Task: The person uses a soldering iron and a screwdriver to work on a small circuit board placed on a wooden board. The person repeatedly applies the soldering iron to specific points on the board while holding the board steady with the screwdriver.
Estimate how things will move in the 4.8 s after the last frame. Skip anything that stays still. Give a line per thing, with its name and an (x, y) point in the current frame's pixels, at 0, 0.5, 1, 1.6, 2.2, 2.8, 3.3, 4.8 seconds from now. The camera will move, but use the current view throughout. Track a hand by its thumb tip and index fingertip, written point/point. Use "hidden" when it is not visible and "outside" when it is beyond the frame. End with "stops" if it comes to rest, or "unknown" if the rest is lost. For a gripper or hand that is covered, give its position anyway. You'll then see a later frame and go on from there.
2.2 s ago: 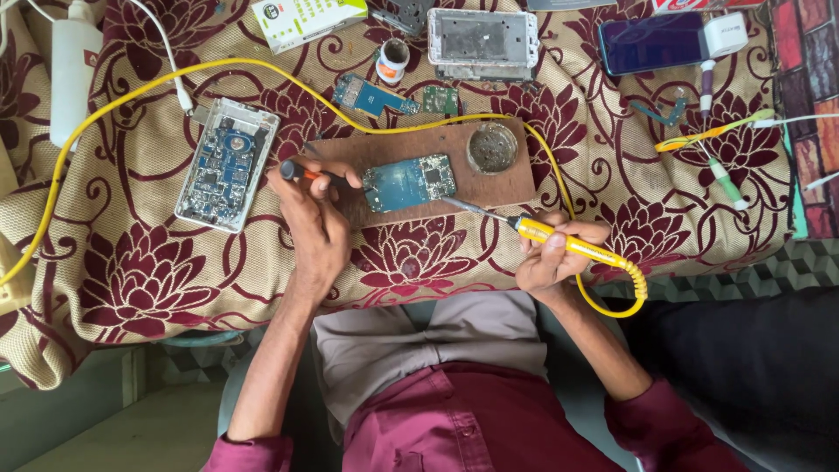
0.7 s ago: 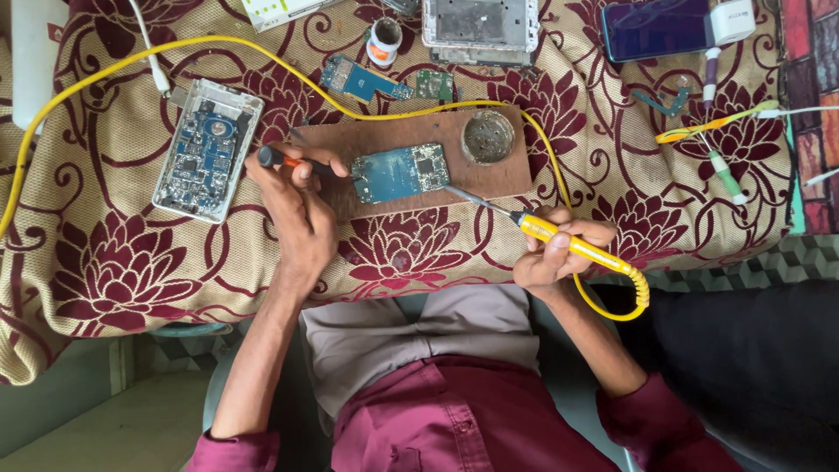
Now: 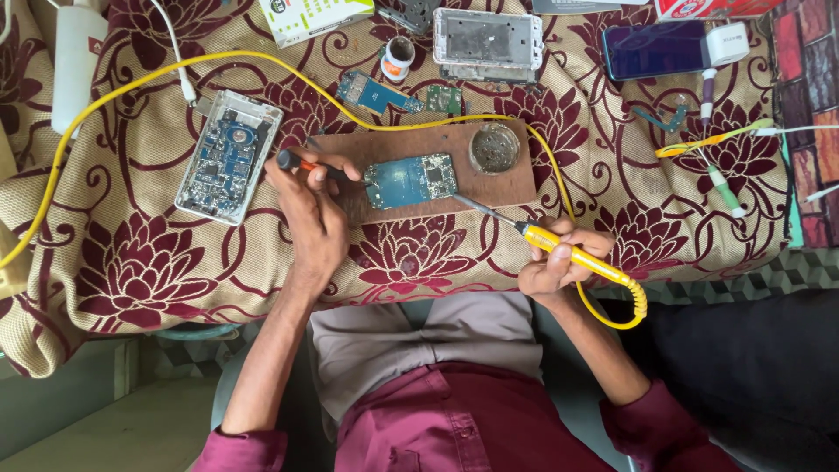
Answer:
yellow soldering iron: (558, 246) (563, 244) (545, 250) (538, 249) (545, 251) stops
right hand: (556, 238)/(568, 232) (565, 238)/(571, 232) (543, 250)/(550, 235) (535, 251)/(543, 237) (543, 248)/(550, 239) (538, 250)/(546, 238) (541, 246)/(549, 236) (548, 249)/(555, 235)

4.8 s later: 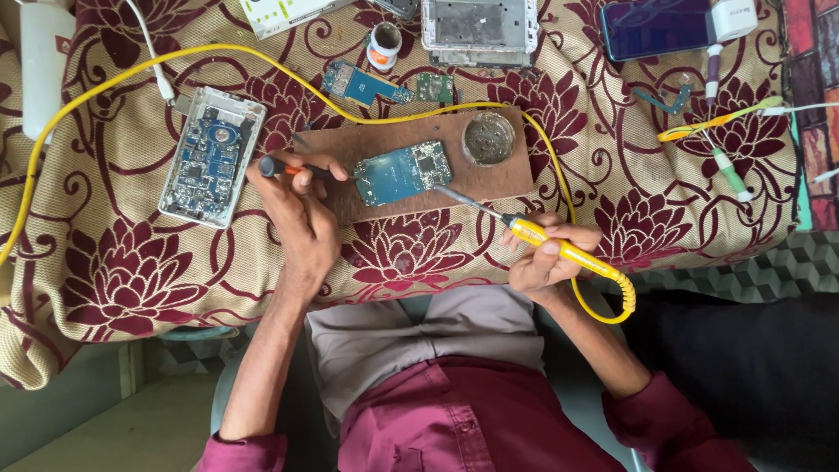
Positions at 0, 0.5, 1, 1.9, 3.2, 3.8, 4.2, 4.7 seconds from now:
yellow soldering iron: (545, 240) (542, 234) (559, 227) (553, 177) (555, 193) (549, 196) stops
right hand: (546, 242)/(554, 228) (542, 246)/(542, 211) (563, 228)/(552, 204) (566, 164)/(551, 167) (566, 178)/(552, 182) (558, 180)/(546, 183) (550, 187)/(542, 191) (545, 183)/(541, 190)

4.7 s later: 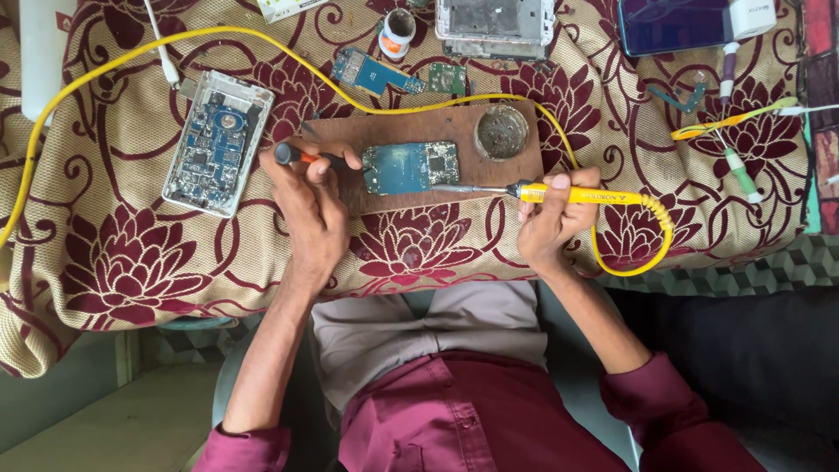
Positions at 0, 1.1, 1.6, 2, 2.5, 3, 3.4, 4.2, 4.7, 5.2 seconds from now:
yellow soldering iron: (558, 194) (563, 188) (562, 187) (570, 220) (541, 243) (552, 238) (553, 231) (568, 225) stops
left hand: (313, 154)/(311, 151) (313, 157)/(313, 152) (312, 156)/(310, 149) (317, 153)/(312, 146) (316, 152)/(313, 148) (314, 160)/(317, 152) (328, 163)/(332, 156) (321, 156)/(327, 151) stops
right hand: (559, 179)/(554, 186) (572, 174)/(561, 182) (568, 173)/(554, 181) (577, 219)/(564, 207) (538, 243)/(547, 227) (540, 245)/(548, 222) (544, 240)/(552, 217) (567, 226)/(569, 209) (559, 227)/(564, 215) (568, 223)/(570, 213)

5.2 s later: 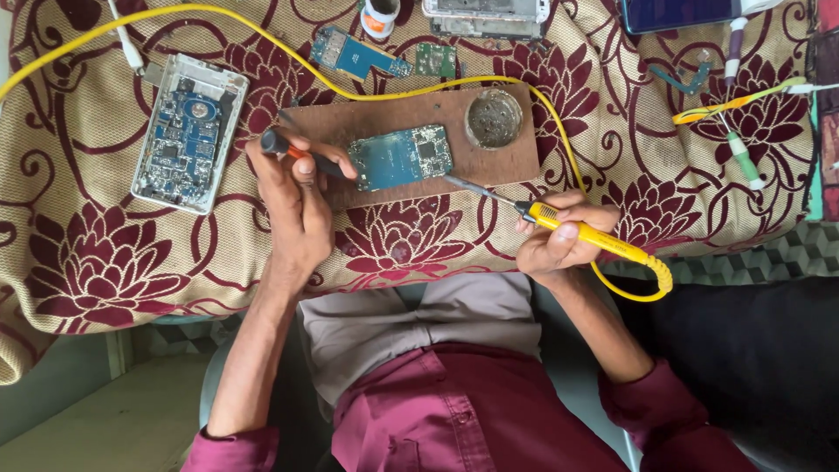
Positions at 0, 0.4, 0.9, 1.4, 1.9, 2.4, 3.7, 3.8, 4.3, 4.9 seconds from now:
yellow soldering iron: (566, 226) (567, 225) (570, 222) (572, 220) (569, 217) (573, 214) (569, 204) (568, 203) (572, 201) (575, 197)
right hand: (564, 220)/(566, 209) (566, 221)/(567, 210) (569, 216)/(571, 203) (573, 216)/(574, 205) (575, 208)/(574, 199) (580, 207)/(572, 199) (573, 196)/(566, 195) (573, 195)/(567, 194) (579, 195)/(571, 193) (584, 185)/(573, 189)

